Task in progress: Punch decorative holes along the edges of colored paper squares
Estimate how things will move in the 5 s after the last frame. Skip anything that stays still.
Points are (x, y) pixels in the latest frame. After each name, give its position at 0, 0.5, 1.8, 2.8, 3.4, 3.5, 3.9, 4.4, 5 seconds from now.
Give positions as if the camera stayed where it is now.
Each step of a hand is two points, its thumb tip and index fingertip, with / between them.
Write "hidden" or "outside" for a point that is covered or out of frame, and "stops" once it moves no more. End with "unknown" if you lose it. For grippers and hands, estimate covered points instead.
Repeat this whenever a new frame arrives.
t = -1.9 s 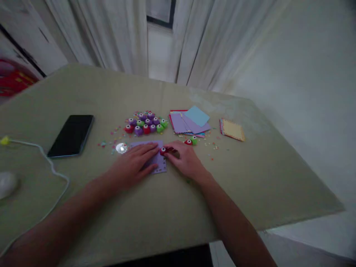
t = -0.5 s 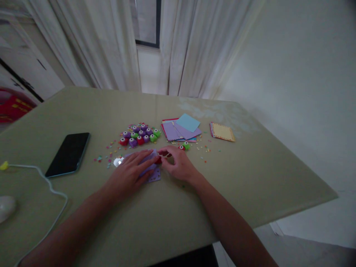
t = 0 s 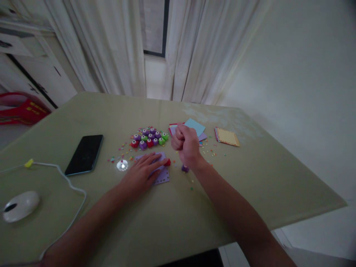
green craft punch: (161, 141) (161, 141) (161, 141) (178, 160) (177, 161) (177, 162) (172, 160) stops
left hand: (159, 169)/(168, 160) (160, 170)/(167, 159) (165, 184)/(167, 163) (165, 181)/(165, 160) stops
right hand: (174, 122)/(180, 140) (178, 136)/(185, 151) (170, 148)/(167, 143) (179, 164)/(174, 159) (178, 164)/(174, 159) (177, 165)/(175, 159) (172, 164)/(172, 161) stops

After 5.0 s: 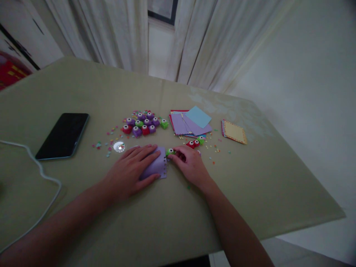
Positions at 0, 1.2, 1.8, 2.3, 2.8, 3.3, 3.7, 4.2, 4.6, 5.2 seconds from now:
green craft punch: (170, 152) (169, 155) (168, 155) (166, 155) stops
right hand: (168, 155)/(170, 152) (166, 158)/(170, 155) (167, 159)/(168, 154) (167, 158)/(164, 151) (168, 157)/(165, 151) (167, 158)/(165, 153) (167, 157)/(167, 149) (167, 148)/(172, 149) (160, 152)/(168, 151) (157, 155)/(169, 152)

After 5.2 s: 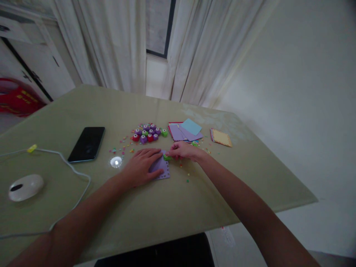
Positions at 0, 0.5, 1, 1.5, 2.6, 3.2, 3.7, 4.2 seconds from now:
purple craft punch: (155, 136) (155, 136) (155, 136) (155, 136) (165, 145) (170, 154) stops
right hand: (161, 155)/(170, 154) (163, 156)/(174, 155) (164, 155)/(175, 156) (162, 155)/(175, 155) (168, 147)/(162, 144) (172, 157)/(170, 153) stops

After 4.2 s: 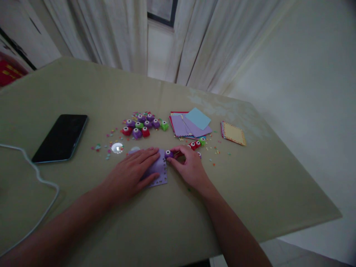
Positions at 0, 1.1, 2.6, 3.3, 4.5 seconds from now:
red craft punch: (146, 132) (146, 132) (146, 132) (146, 132) (174, 146)
right hand: (168, 158)/(170, 151) (168, 159)/(164, 152) (163, 153)/(164, 152) (160, 155)/(170, 153) (171, 145)/(173, 145)

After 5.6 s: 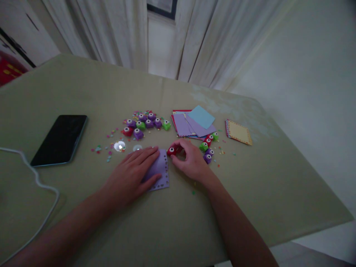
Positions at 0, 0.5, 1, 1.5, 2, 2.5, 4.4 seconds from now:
purple paper square with punched edges: (154, 171) (154, 171) (154, 171) (154, 171) (154, 171) (151, 170) (147, 172)
red craft punch: (171, 151) (171, 151) (168, 152) (164, 151) (164, 151) (164, 151) hidden
left hand: (160, 174)/(161, 152) (160, 174)/(160, 152) (160, 175)/(161, 152) (160, 175)/(161, 151) (160, 174)/(161, 150) (158, 170)/(159, 150) (163, 165)/(158, 144)
right hand: (173, 156)/(170, 150) (171, 155)/(171, 150) (168, 155)/(168, 150) (166, 154)/(163, 148) (166, 154)/(163, 148) (168, 146)/(167, 145) unknown

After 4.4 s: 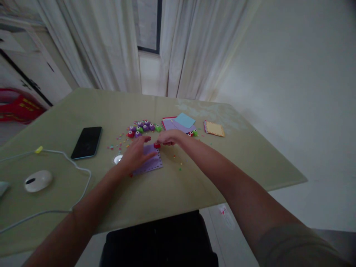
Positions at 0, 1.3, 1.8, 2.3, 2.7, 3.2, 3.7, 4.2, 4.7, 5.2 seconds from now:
purple paper square with punched edges: (146, 159) (146, 161) (146, 161) (146, 161) (147, 163) (142, 164) (144, 168) (144, 168) (142, 168) (146, 163)
red craft punch: hidden (157, 145) (157, 144) (158, 145) (158, 143) (157, 141) (175, 138) stops
green craft punch: (159, 128) (159, 128) (159, 128) (159, 128) (159, 128) (159, 128) (159, 128) (159, 136) (159, 144) (161, 142)
left hand: (156, 152)/(152, 139) (158, 144)/(159, 140) (157, 144)/(157, 140) (158, 144)/(159, 142) (158, 146)/(163, 143) (157, 147)/(156, 141) (156, 149)/(149, 148) (154, 150)/(153, 149) (153, 147)/(151, 147) (156, 150)/(155, 150)

